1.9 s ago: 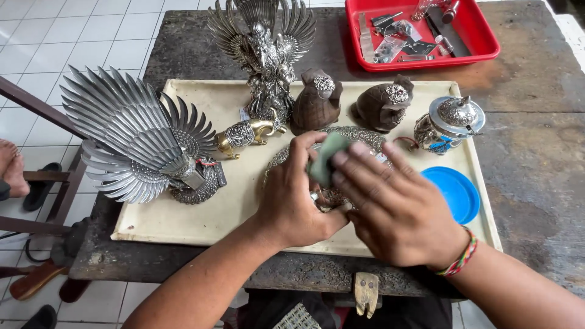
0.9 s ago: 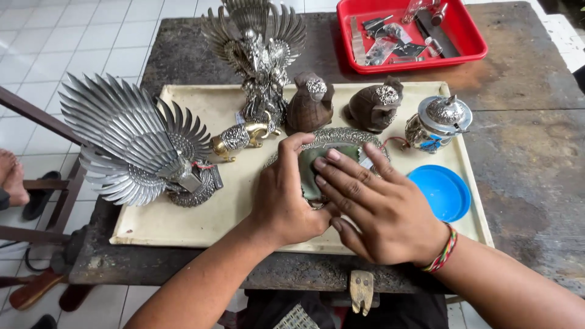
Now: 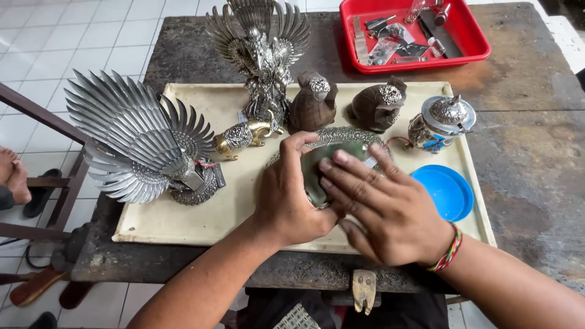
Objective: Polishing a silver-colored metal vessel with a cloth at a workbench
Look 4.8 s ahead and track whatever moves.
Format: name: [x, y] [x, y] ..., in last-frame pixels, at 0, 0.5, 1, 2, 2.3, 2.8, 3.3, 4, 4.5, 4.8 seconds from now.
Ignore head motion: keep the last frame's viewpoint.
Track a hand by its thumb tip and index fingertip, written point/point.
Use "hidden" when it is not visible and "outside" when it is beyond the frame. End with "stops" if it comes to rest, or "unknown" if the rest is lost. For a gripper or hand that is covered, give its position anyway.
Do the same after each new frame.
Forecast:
ornate silver teapot: [322, 203] [313, 184] [316, 194] [319, 176] [322, 177] [326, 180] [322, 179] [312, 192] [324, 180] [329, 183]
green polishing cloth: [322, 165] [335, 154] [322, 170] [359, 147] [358, 139] [360, 149] [361, 122] [317, 165] [332, 149] [343, 150]
left hand: [336, 195]/[312, 138] [340, 202]/[311, 137] [341, 205]/[318, 138] [347, 195]/[305, 135] [338, 207]/[307, 133] [341, 211]/[312, 133] [343, 208]/[308, 135] [342, 204]/[306, 133] [342, 205]/[308, 134] [345, 212]/[318, 135]
right hand: [342, 220]/[323, 184] [356, 218]/[344, 171] [345, 232]/[334, 179] [358, 211]/[363, 148] [365, 222]/[363, 147] [366, 174]/[363, 163] [353, 192]/[365, 143] [344, 205]/[339, 162] [348, 189]/[352, 142] [363, 184]/[363, 146]

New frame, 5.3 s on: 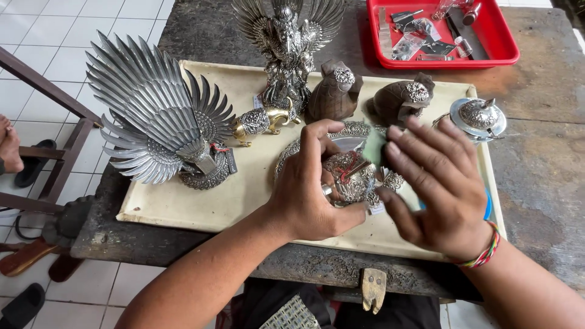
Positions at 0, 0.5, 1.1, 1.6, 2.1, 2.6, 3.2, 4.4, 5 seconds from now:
ornate silver teapot: [348, 177] [349, 182] [348, 178] [342, 178] [345, 177] [339, 189] stops
green polishing cloth: [375, 148] [371, 151] [368, 152] [361, 161] [368, 163] [350, 180] [346, 171] [344, 171] [349, 168]
left hand: [364, 207]/[339, 128] [363, 209]/[343, 132] [366, 210]/[339, 130] [357, 206]/[337, 127] [367, 207]/[341, 129] [359, 207]/[343, 130] [354, 204]/[341, 131] [350, 199]/[335, 129] [362, 202]/[337, 132]
right hand: [380, 190]/[387, 150] [384, 193]/[383, 160] [379, 194]/[380, 161] [372, 204]/[374, 173] [384, 194]/[376, 155] [367, 223]/[349, 182] [363, 219]/[352, 179] [356, 225]/[347, 179] [354, 223]/[345, 174]

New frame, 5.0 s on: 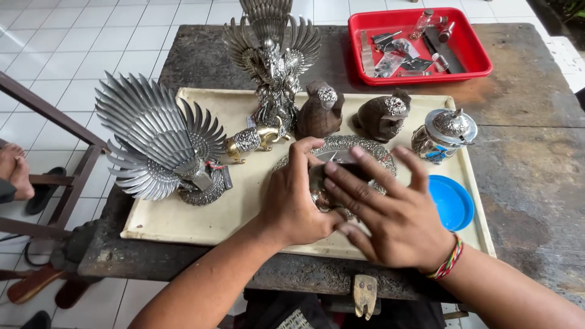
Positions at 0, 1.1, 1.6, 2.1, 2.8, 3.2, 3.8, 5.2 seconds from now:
ornate silver teapot: [324, 194] [334, 182] [346, 181] [321, 178] [335, 189] [340, 191] stops
green polishing cloth: [331, 176] [365, 173] [389, 171] [355, 193] [347, 165] [353, 171] [357, 176] [379, 181]
left hand: [347, 208]/[319, 145] [356, 204]/[323, 142] [354, 216]/[340, 148] [336, 209]/[330, 155] [347, 217]/[332, 164] [350, 219]/[335, 172] [348, 220]/[336, 166] [354, 225]/[330, 174]
right hand: [338, 227]/[327, 182] [389, 179]/[378, 169] [407, 173]/[410, 168] [367, 211]/[358, 172] [355, 212]/[345, 165] [360, 211]/[345, 167] [353, 220]/[380, 142] [352, 226]/[360, 182]

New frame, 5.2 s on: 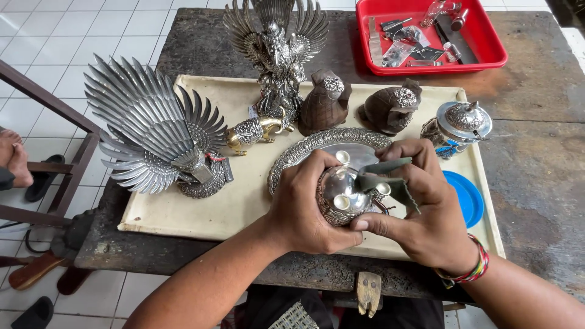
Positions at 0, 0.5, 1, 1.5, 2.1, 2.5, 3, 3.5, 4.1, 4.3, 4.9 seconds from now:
ornate silver teapot: [346, 194] [344, 196] [346, 198] [348, 199] [348, 204] [353, 206] [348, 202] [350, 205] [345, 189] [342, 184] [340, 194]
green polishing cloth: [388, 178] [367, 174] [369, 178] [369, 177] [366, 168] [363, 166] [366, 175] [363, 172] [377, 157] [415, 132] [372, 178]
left hand: [361, 224]/[336, 171] [358, 224]/[332, 169] [360, 225]/[339, 169] [359, 224]/[335, 163] [358, 229]/[339, 145] [381, 242]/[341, 146] [364, 232]/[336, 143] [361, 233]/[342, 145] [367, 223]/[345, 146] [367, 219]/[350, 162] [365, 223]/[349, 174]
right hand: [358, 225]/[368, 179] [356, 225]/[357, 166] [364, 224]/[359, 168] [364, 220]/[353, 182] [360, 221]/[383, 202] [362, 228]/[351, 174] [359, 231]/[364, 178] [364, 225]/[357, 181] [384, 185]/[374, 172] [435, 149]/[428, 150] [376, 195]/[374, 183]

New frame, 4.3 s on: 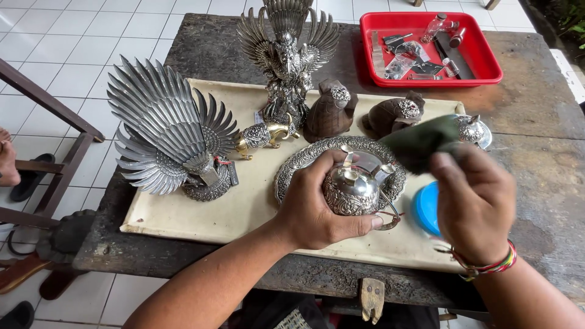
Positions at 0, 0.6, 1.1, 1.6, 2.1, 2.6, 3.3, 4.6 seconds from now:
ornate silver teapot: [352, 190] [349, 199] [357, 203] [363, 205] [368, 185] [362, 190] [358, 192] [369, 206]
green polishing cloth: [420, 142] [381, 185] [388, 219] [382, 220] [401, 173] [391, 183] [393, 198] [396, 196]
left hand: [377, 224]/[359, 168] [374, 229]/[358, 180] [380, 236]/[361, 185] [386, 240]/[366, 177] [391, 215]/[379, 160] [382, 214]/[373, 166] [378, 222]/[373, 169] [395, 230]/[374, 179]
right hand: [440, 159]/[432, 160] [385, 201]/[384, 190] [376, 226]/[366, 179] [386, 219]/[361, 177] [393, 174]/[372, 160] [384, 182]/[364, 165] [387, 201]/[365, 168] [377, 185]/[369, 174]

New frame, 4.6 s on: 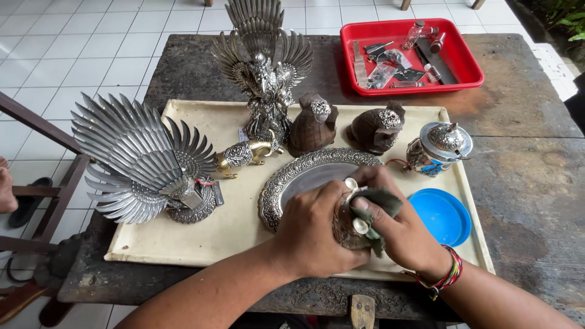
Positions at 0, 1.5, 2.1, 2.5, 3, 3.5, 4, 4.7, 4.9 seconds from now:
ornate silver teapot: [351, 222] [351, 233] [350, 230] [350, 233] [337, 217] [341, 209] [322, 192] [329, 193] [330, 187]
green polishing cloth: [378, 210] [379, 212] [389, 204] [383, 207] [342, 191] [357, 163] [349, 181] [346, 167] [352, 164]
left hand: [378, 246]/[354, 194] [388, 267]/[359, 207] [366, 241]/[352, 198] [367, 246]/[353, 201] [354, 224]/[336, 182] [361, 212]/[331, 184] [350, 210]/[310, 162] [360, 205]/[318, 170] [357, 197]/[321, 167]
right hand: [358, 201]/[351, 189] [356, 222]/[338, 187] [364, 217]/[400, 165] [367, 229]/[379, 213] [323, 285]/[346, 238] [317, 265]/[337, 205] [317, 288]/[353, 229] [322, 261]/[357, 187] [317, 254]/[350, 180]

